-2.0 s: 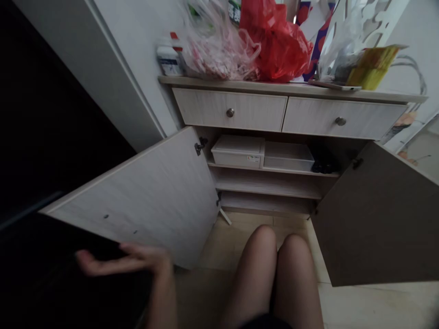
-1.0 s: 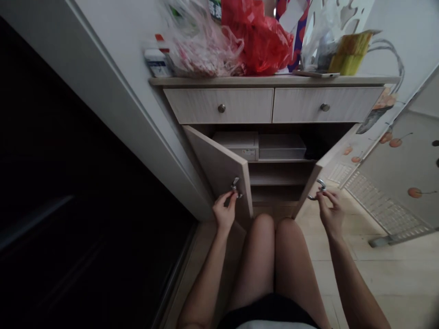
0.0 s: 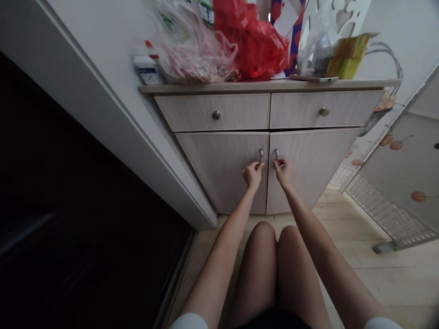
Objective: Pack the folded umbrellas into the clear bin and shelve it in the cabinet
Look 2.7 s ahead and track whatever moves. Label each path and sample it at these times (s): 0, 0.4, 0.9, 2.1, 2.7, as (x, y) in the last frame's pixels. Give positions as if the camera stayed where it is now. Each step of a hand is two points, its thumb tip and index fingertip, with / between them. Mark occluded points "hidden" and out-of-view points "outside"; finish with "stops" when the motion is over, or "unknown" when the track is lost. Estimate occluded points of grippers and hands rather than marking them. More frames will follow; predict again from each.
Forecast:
left hand: (262, 163)/(261, 164) (263, 160)/(261, 160) (263, 159)/(261, 160) (252, 158)/(256, 174) (263, 159)/(263, 159)

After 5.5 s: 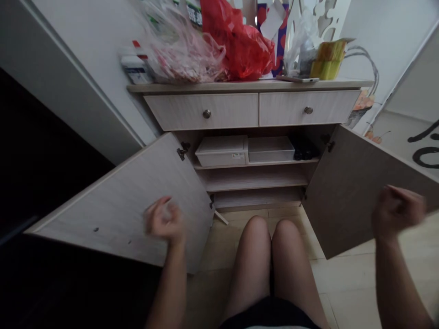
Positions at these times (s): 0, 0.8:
left hand: (199, 184)/(193, 178) (251, 152)/(253, 154)

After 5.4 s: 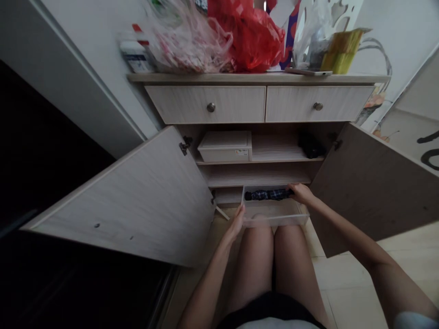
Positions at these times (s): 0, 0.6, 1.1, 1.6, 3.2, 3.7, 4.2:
dark plaid folded umbrella: (309, 145) (309, 145) (306, 146) hidden (274, 204) stops
navy blue folded umbrella: (318, 145) (318, 145) (318, 145) (318, 145) (318, 145) (306, 150) (296, 154)
right hand: (292, 196)/(286, 192) (304, 155)/(309, 151) (304, 156)/(308, 151) unknown

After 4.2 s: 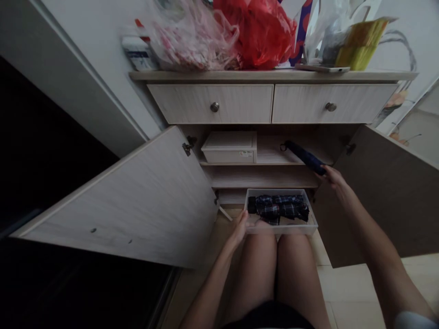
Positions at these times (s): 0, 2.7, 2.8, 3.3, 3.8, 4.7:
clear plastic bin: (280, 212) (280, 211) (280, 211) (309, 194) (306, 193) (299, 190)
white box sleeve: (230, 147) (244, 151) (245, 152) (231, 174) (233, 179) (234, 180)
navy blue folded umbrella: (305, 158) (309, 201) stops
left hand: (248, 208)/(251, 210) (220, 152)/(221, 157) (219, 153)/(222, 156) (196, 178)/(203, 178) (200, 184)/(206, 183) (199, 186)/(206, 184)
right hand: (319, 162)/(323, 166) (307, 204)/(300, 204) (308, 205)/(302, 205) (340, 197)/(330, 196) unknown

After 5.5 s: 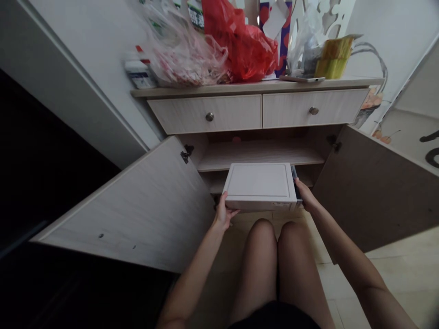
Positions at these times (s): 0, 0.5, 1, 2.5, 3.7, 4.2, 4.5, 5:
left wooden cabinet door: (143, 207) (143, 207) (143, 207) (143, 207) (143, 207) (169, 200) (184, 196) (209, 189)
right wooden cabinet door: (369, 192) (369, 192) (369, 192) (369, 192) (369, 192) (369, 192) (357, 190) (325, 186)
white box sleeve: (260, 185) (267, 181) (264, 158) (261, 144) stops
left hand: (227, 193)/(230, 191) (246, 194)/(243, 192) (247, 168)/(244, 170) (244, 150)/(242, 154) (220, 169)/(219, 166) unknown

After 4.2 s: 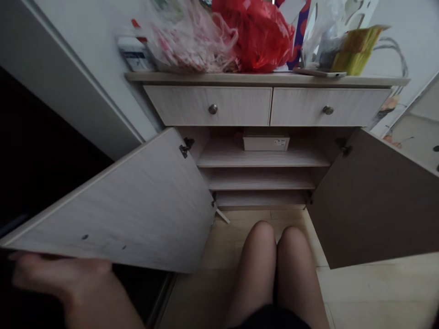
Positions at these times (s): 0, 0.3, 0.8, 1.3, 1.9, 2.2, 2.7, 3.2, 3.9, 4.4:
left wooden cabinet door: (165, 198) (182, 195) (210, 189) (225, 178) (225, 173) stops
right wooden cabinet door: (374, 199) (363, 198) (335, 194) (314, 178) (307, 172) (308, 171) (307, 169) (309, 170) (311, 174) (311, 174)

